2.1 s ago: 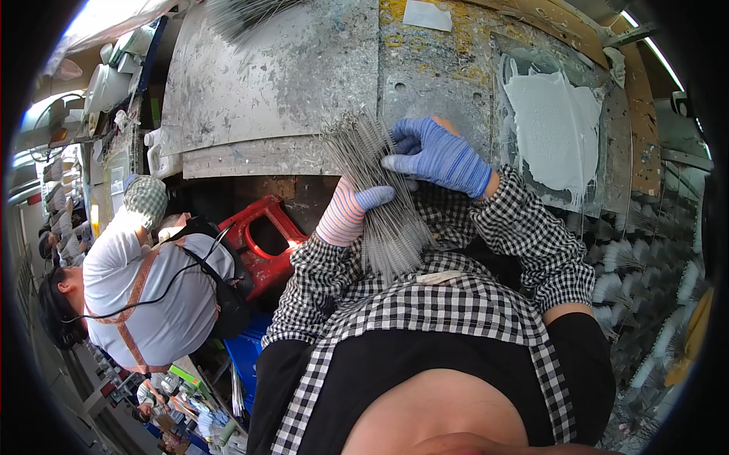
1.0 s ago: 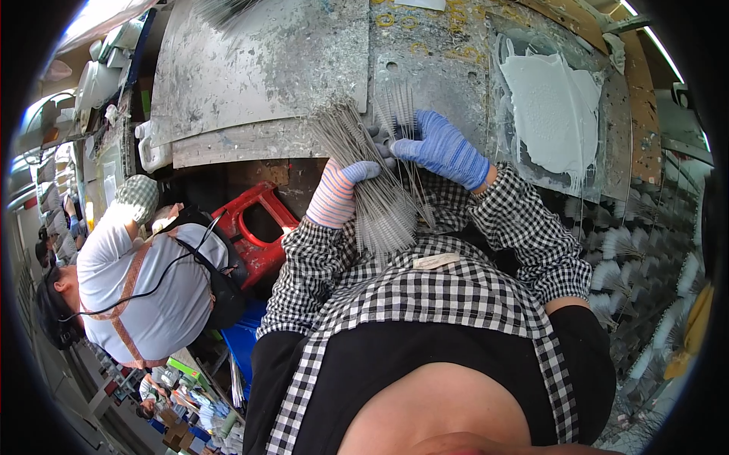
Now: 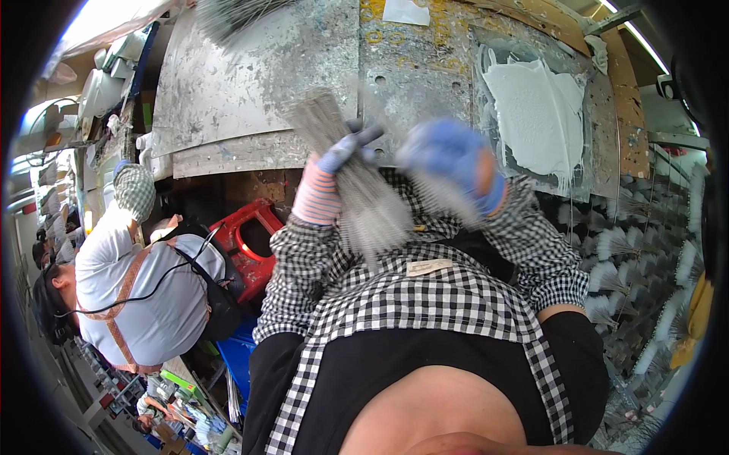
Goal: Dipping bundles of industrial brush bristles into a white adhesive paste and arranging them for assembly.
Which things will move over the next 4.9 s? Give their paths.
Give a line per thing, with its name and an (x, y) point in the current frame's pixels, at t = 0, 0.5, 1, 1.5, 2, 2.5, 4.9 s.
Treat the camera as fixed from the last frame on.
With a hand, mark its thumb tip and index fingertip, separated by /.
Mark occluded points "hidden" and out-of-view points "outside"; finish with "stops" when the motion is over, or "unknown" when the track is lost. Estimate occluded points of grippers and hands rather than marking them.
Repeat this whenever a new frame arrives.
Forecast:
bundle of thin wire brushes: (351, 173) (370, 177) (341, 135) (413, 80) (409, 116) (417, 127) (425, 165)
left hand: (351, 139)/(360, 127) (396, 173)/(393, 144) (351, 108)/(343, 83) (431, 93)/(438, 71) (410, 72)/(403, 53) (399, 147)/(403, 96) (446, 224)/(431, 187)
right hand: (419, 166)/(407, 157) (387, 102)/(381, 83) (545, 98)/(513, 84) unknown

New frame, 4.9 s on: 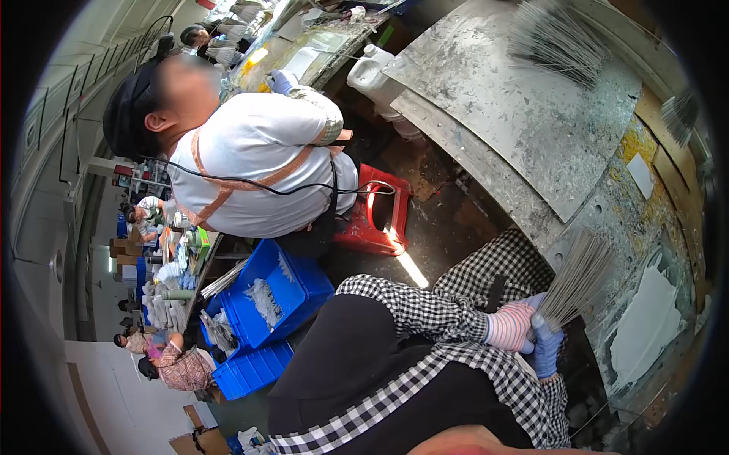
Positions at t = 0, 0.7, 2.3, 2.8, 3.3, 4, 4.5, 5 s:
bundle of thin wire brushes: (566, 290) (554, 290) (644, 238) (600, 230) (584, 270) (625, 240) (620, 245) (629, 311)
left hand: (540, 342)/(552, 307) (541, 316)/(571, 276) (653, 268)/(665, 235) (612, 272)/(616, 259) (615, 286)/(636, 241) (647, 284)/(662, 263) (642, 280)/(647, 266) (634, 286)/(642, 271)
right hand: (536, 325)/(542, 305) (523, 337)/(526, 323) (614, 267)/(664, 180) (565, 270)/(597, 237) (533, 308)/(578, 275) (581, 250)/(610, 239) (585, 245)/(612, 229) (587, 243)/(611, 224)

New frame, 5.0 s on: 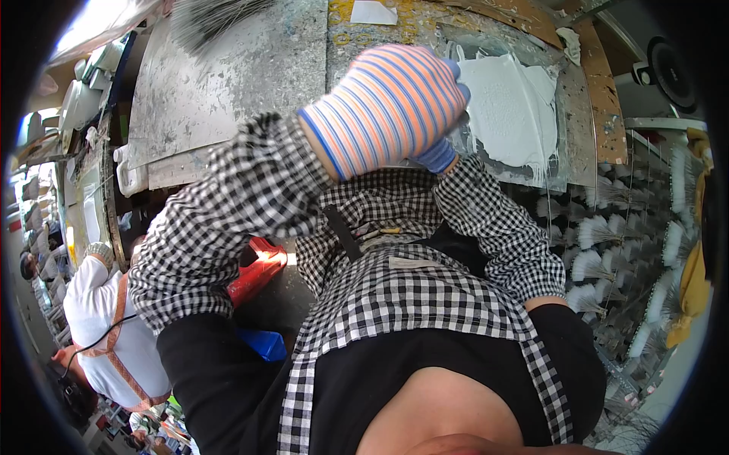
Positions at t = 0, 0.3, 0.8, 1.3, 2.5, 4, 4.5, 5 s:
bundle of thin wire brushes: (456, 119) (474, 122) (500, 127) (490, 124) (497, 121) (442, 130) (459, 103) (367, 45)
left hand: (422, 102)/(418, 82) (431, 96)/(435, 76) (542, 112)/(539, 102) (546, 104)/(536, 95) (564, 108)/(553, 97) (499, 98)/(510, 79) (469, 114)/(477, 94) (373, 68)/(368, 47)
right hand: (355, 122)/(361, 84) (346, 124)/(349, 98) (482, 115)/(492, 93) (474, 111)/(496, 90) (476, 109)/(477, 93) (408, 105)/(428, 77) (440, 89)/(438, 57) (399, 27)/(398, 23)

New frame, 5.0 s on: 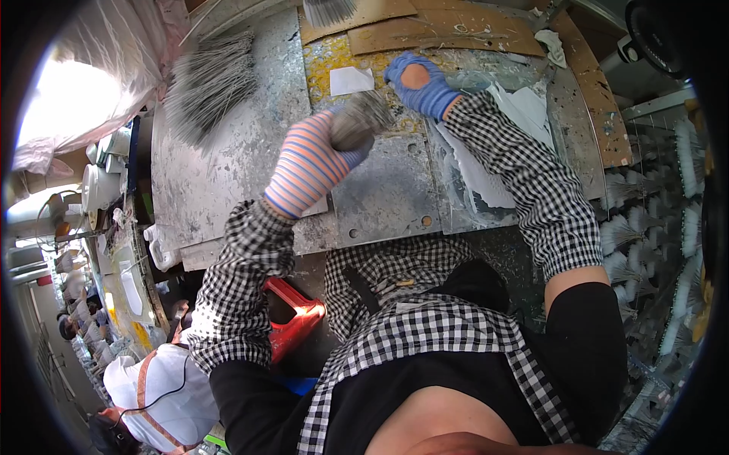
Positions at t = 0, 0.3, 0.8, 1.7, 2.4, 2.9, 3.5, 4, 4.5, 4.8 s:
bundle of thin wire brushes: (359, 123) (329, 118) (350, 128) (373, 181) (401, 177) (386, 166) (312, 182) (310, 156) (304, 172) (279, 201)
yellow rubber band: hidden (370, 89) (327, 119) hidden hidden hidden (250, 224) (247, 119) (238, 139) (209, 265)
left hand: (368, 147)/(361, 125) (369, 107)/(358, 101) (372, 150)/(364, 127) (426, 165)/(419, 155) (347, 155)/(394, 132) (375, 173)/(398, 160) (287, 192)/(306, 152) (360, 167)/(323, 136) (351, 197)/(331, 149) (320, 190)/(267, 168)
right hand: (394, 81)/(392, 76) (391, 89)/(376, 101) (327, 176)/(307, 74) (364, 159)/(321, 106) (518, 141)/(525, 86) (474, 163)/(470, 145) (446, 195)/(444, 174) (381, 197)/(379, 157) (386, 187)/(383, 159) (430, 208)/(405, 205)

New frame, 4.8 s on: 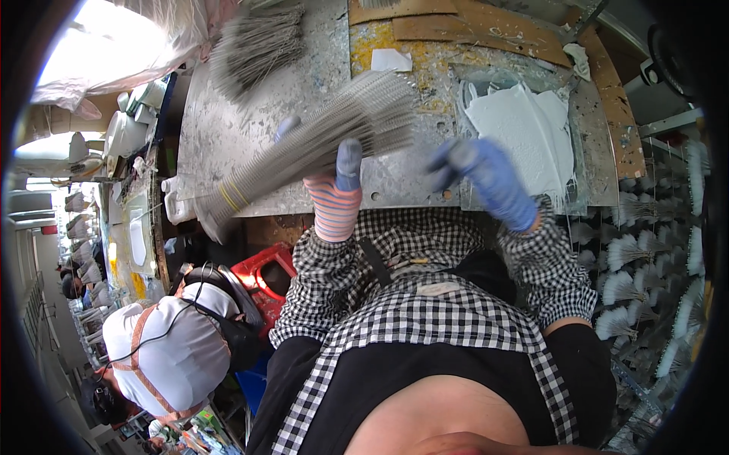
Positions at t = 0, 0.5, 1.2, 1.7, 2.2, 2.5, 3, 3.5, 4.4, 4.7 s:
bundle of thin wire brushes: (313, 146) (406, 138) (459, 194) (473, 202) (462, 177) (426, 129) (426, 113) (464, 109) (534, 142) (534, 137)
yellow rubber band: (231, 195) hidden hidden hidden hidden (406, 57) hidden hidden (552, 153) (555, 149)
left hand: (354, 138)/(306, 116) (391, 199)/(365, 156) (472, 238)/(484, 203) (475, 232)/(491, 207) (442, 126)/(482, 151) (443, 133)/(453, 129) (432, 138)/(437, 123) (457, 120)/(470, 113) (528, 141)/(542, 121) (528, 138)/(542, 118)
right hand: (456, 160)/(431, 166) (391, 174)/(393, 146) (437, 222)/(440, 191) (443, 231)/(446, 198) (459, 144)/(444, 131) (465, 129)/(461, 96) (457, 164)/(458, 131) (482, 150)/(482, 135) (504, 146)/(505, 125) (504, 144)/(506, 129)

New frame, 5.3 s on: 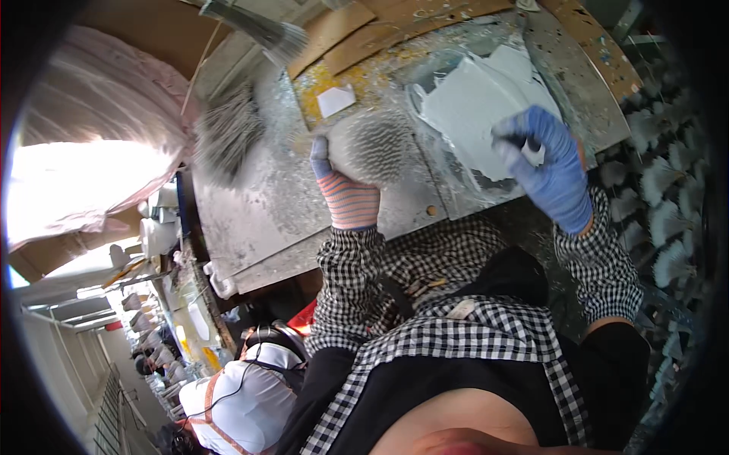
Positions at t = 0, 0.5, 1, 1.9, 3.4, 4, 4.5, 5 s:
bundle of thin wire brushes: (370, 148) (324, 152) (324, 157) (341, 138) (492, 93) (394, 186) (222, 151) (213, 157)
yellow rubber band: hidden hidden (272, 179) (287, 94) (514, 95) (336, 162) (185, 139) (172, 147)
long thin metal rod: (211, 45) (211, 45) (211, 45) (211, 45) (211, 45) (211, 45) outside outside
left hand: (316, 140)/(347, 116) (294, 167)/(310, 146) (287, 165)/(310, 140) (375, 159)/(361, 133) (469, 104)/(473, 72) (361, 164)/(394, 154) (210, 133)/(210, 129) (200, 139)/(204, 138)
right hand: (504, 141)/(507, 128) (451, 193)/(451, 178) (448, 190)/(447, 176) (402, 159)/(395, 143) (470, 119)/(467, 97) (347, 64)/(340, 50) (207, 76)/(205, 69) (196, 101)/(198, 96)

